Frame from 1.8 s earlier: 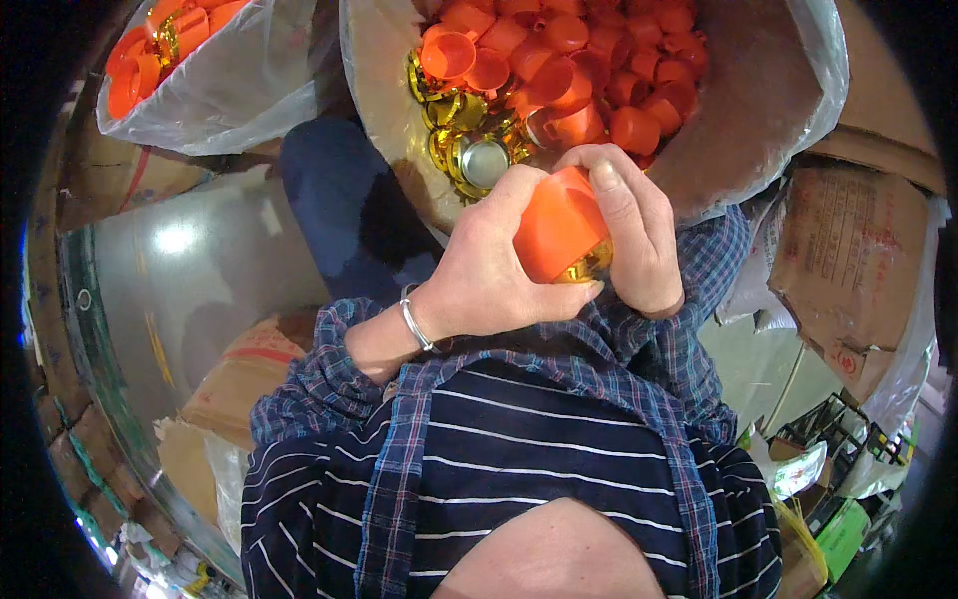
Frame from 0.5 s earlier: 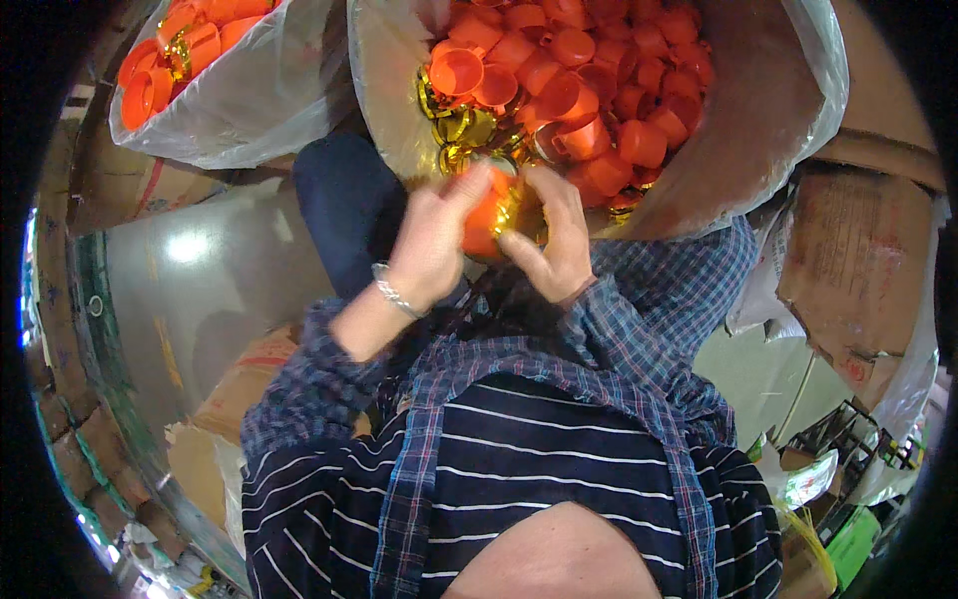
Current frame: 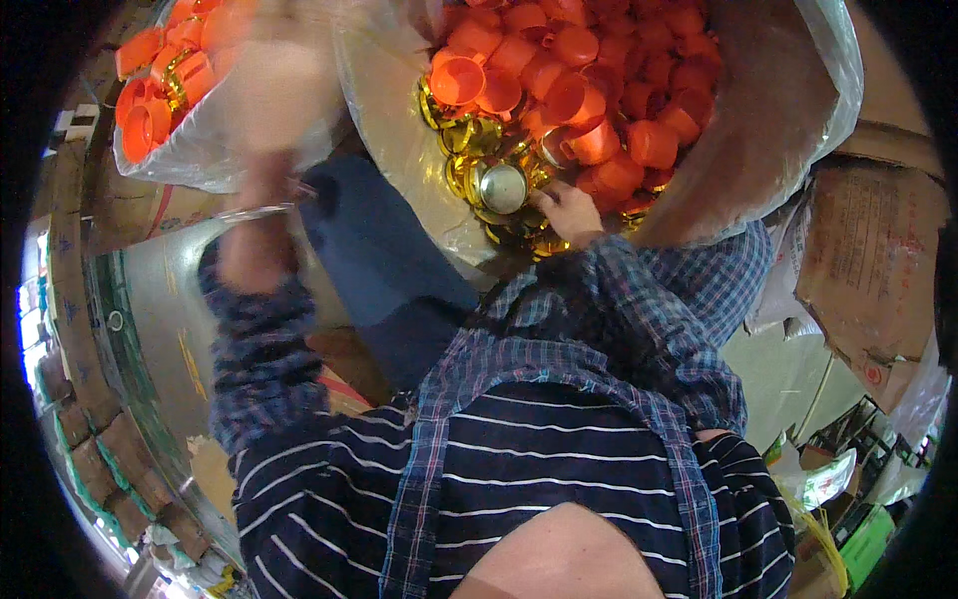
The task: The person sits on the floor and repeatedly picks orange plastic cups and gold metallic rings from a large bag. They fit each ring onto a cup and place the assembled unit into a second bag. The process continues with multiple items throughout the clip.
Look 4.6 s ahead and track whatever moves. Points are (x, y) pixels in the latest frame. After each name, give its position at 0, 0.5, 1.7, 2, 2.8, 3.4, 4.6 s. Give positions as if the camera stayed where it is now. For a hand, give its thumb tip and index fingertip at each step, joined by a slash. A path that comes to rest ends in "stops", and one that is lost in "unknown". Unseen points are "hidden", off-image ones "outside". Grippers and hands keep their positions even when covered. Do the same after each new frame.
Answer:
orange plastic cup: (593, 141) (597, 134) (550, 203) (534, 213) (539, 223) (518, 216) (558, 219)
gold metallic ring: hidden hidden (563, 218) (579, 212) (581, 187) (556, 218) (596, 241)
left hand: (308, 25)/outside (597, 149)/(581, 145) (515, 177)/(545, 163) (544, 195)/(547, 175) (556, 204)/(549, 187) (511, 176)/(530, 168) (582, 291)/(561, 195)
right hand: (534, 194)/(548, 195) (549, 214)/(560, 203) (540, 213)/(560, 171) (564, 191)/(575, 158) (593, 152)/(584, 131) (518, 223)/(547, 160) (612, 167)/(566, 170)

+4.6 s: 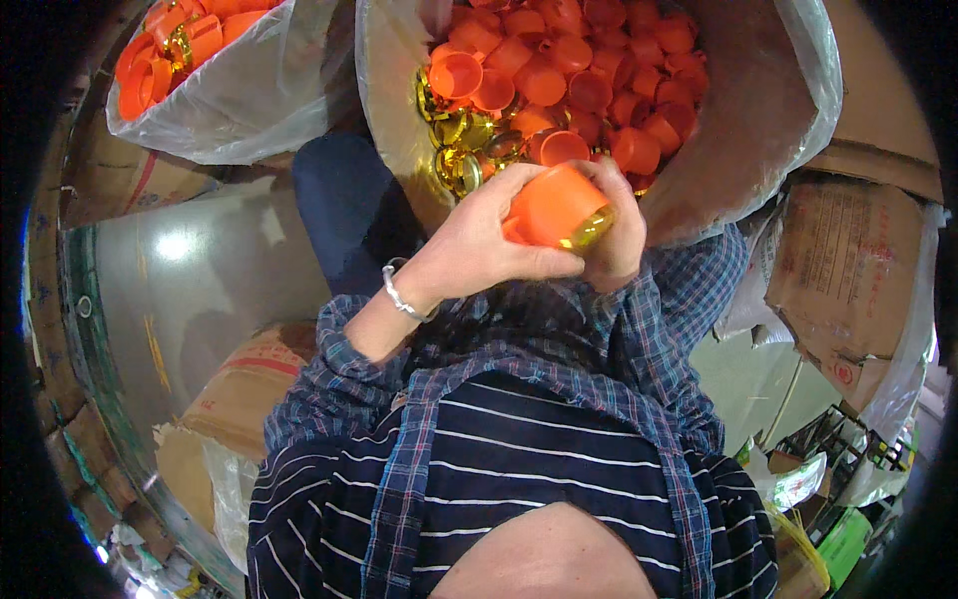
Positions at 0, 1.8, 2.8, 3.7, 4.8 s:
orange plastic cup: hidden hidden (523, 112) (549, 161) (551, 187)
left hand: (579, 272)/(560, 183) (182, 5)/outside (496, 83)/(515, 86) (530, 166)/(542, 165) (573, 209)/(566, 199)
right hand: (606, 163)/(562, 164) (562, 208)/(564, 207) (609, 157)/(605, 148) (566, 174)/(587, 131) (591, 166)/(564, 159)

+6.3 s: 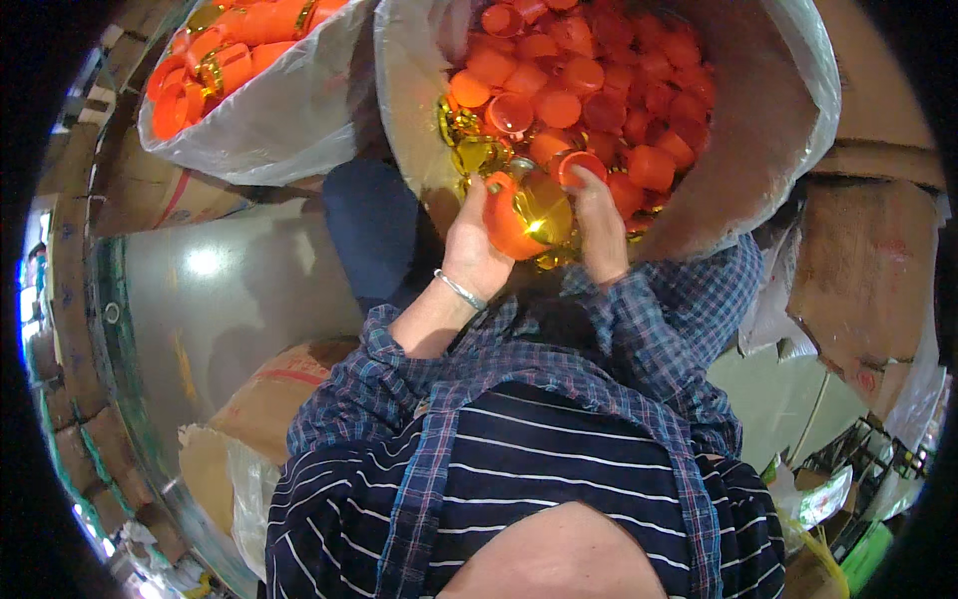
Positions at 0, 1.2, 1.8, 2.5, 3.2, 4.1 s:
orange plastic cup: (516, 214) (191, 106) hidden hidden hidden hidden
gold metallic ring: (543, 208) (207, 99) hidden hidden hidden hidden
left hand: (474, 174)/(511, 168) (199, 78)/(163, 91) outside outside (215, 42)/(193, 58) outside
right hand: (580, 194)/(576, 175) (572, 260)/(579, 258) (568, 268)/(578, 271) (567, 264)/(577, 264) (573, 266)/(579, 276) (572, 262)/(580, 265)

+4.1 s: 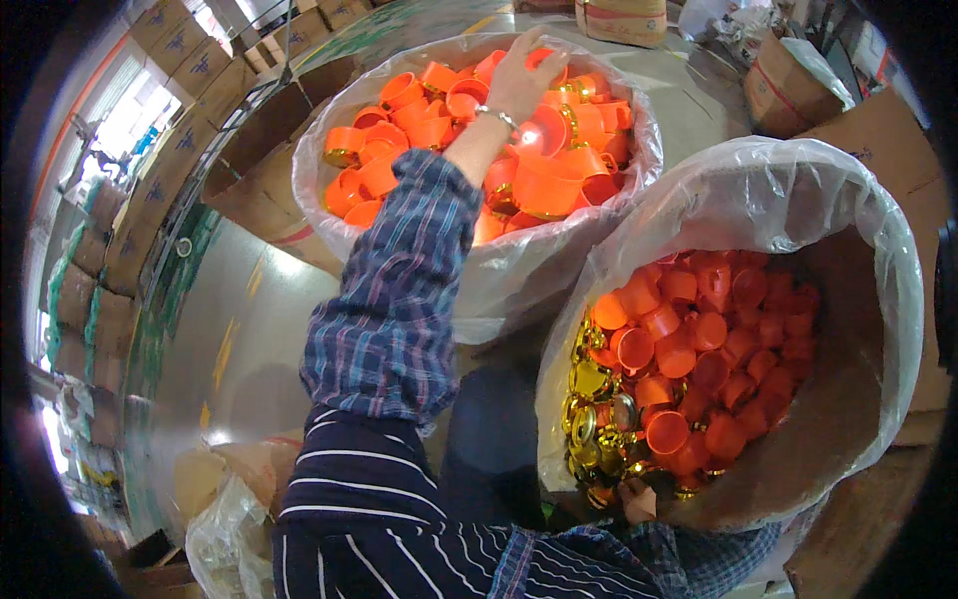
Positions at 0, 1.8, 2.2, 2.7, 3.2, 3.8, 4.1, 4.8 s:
orange plastic cup: (666, 431) (626, 432) (641, 486) (641, 498) (634, 505) (645, 522) (654, 503) (635, 478)
gold metallic ring: hidden hidden (671, 495) (664, 496) (643, 514) (645, 538) (668, 517) (656, 480)
left hand: (564, 58)/(547, 34) (617, 401)/(628, 396) (637, 447)/(652, 442) (636, 467)/(653, 464) (656, 464)/(663, 469) (643, 553)/(651, 499) (653, 527)/(661, 489) (642, 466)/(642, 455)
right hand: (622, 483)/(627, 486) (659, 469)/(664, 466) (650, 497)/(693, 464) (651, 491)/(679, 462) (663, 490)/(668, 469) (691, 499)/(669, 487) (698, 477)/(671, 463) (653, 470)/(667, 446)

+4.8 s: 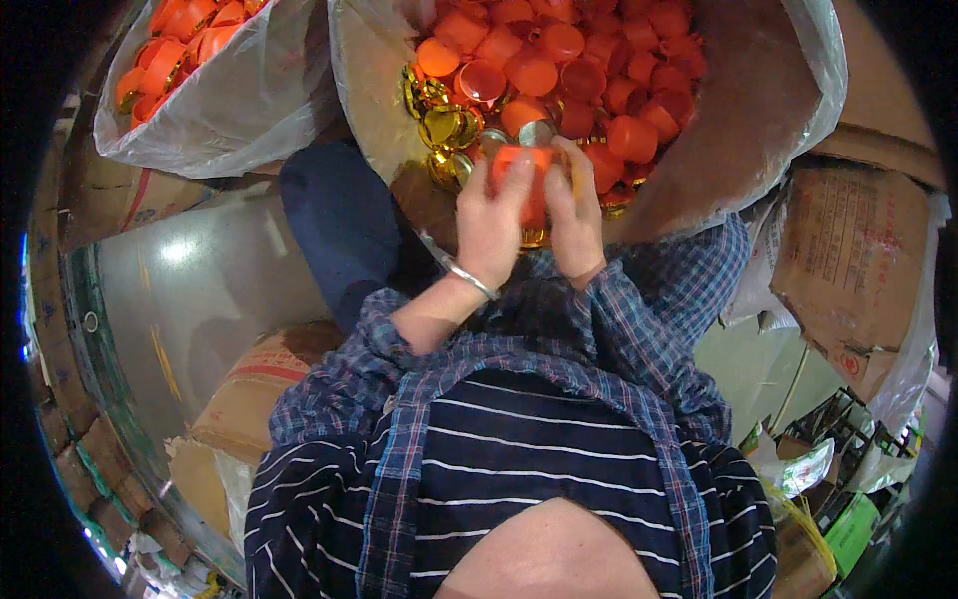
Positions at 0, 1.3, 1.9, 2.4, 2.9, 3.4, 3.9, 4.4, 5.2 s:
orange plastic cup: (632, 138) (627, 136) (485, 181) (509, 193) (516, 189) (539, 174) (527, 175) (522, 178) hidden
gold metallic ring: hidden hidden hidden (544, 186) (551, 189) (556, 184) (560, 179) (563, 176) hidden
left hand: (522, 163)/(523, 160) (185, 27)/(172, 12) (456, 148)/(469, 149) (483, 153)/(505, 151) (500, 165)/(518, 167) (541, 165)/(546, 160) (535, 170)/(534, 161) (498, 153)/(520, 152) unknown
right hand: (545, 172)/(554, 147) (640, 131)/(641, 132) (545, 217)/(545, 191) (549, 177)/(554, 137) (526, 196)/(549, 140) (553, 167)/(550, 146) (561, 153)/(545, 145) (536, 164)/(544, 147) (574, 161)/(608, 144)

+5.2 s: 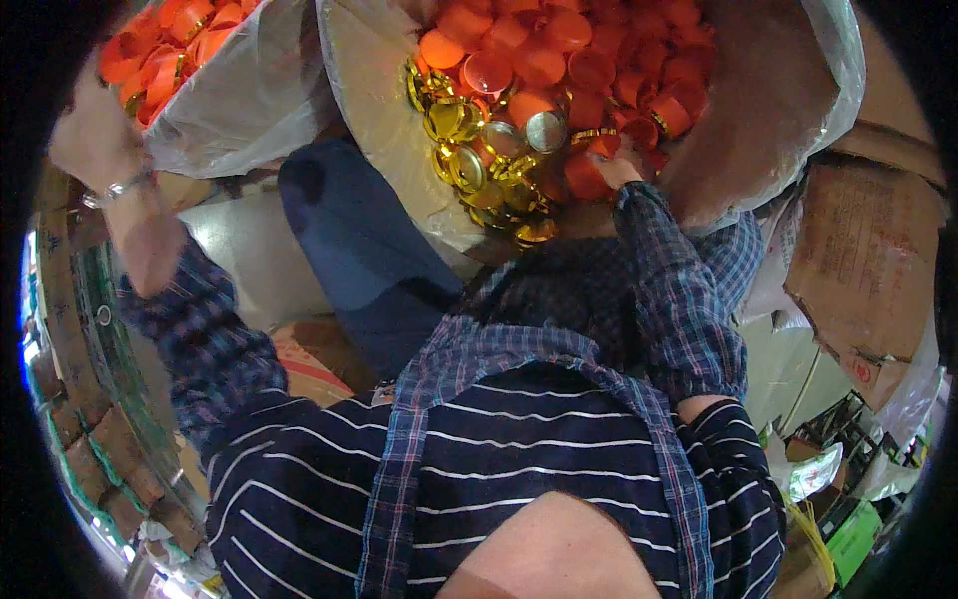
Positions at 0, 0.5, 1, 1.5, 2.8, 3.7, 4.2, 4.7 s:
orange plastic cup: (603, 153) (516, 162) (474, 171) (505, 207) (550, 226) (540, 212) (495, 220) hidden
gold metallic ring: hidden hidden (554, 157) (540, 203) (577, 255) (579, 226) (522, 218) hidden
right hand: (584, 154)/(619, 136) (562, 141)/(539, 144) (572, 161)/(561, 153) (514, 221)/(541, 146) (589, 177)/(555, 179) (592, 158)/(544, 165) (505, 226)/(534, 173) (554, 177)/(562, 172)

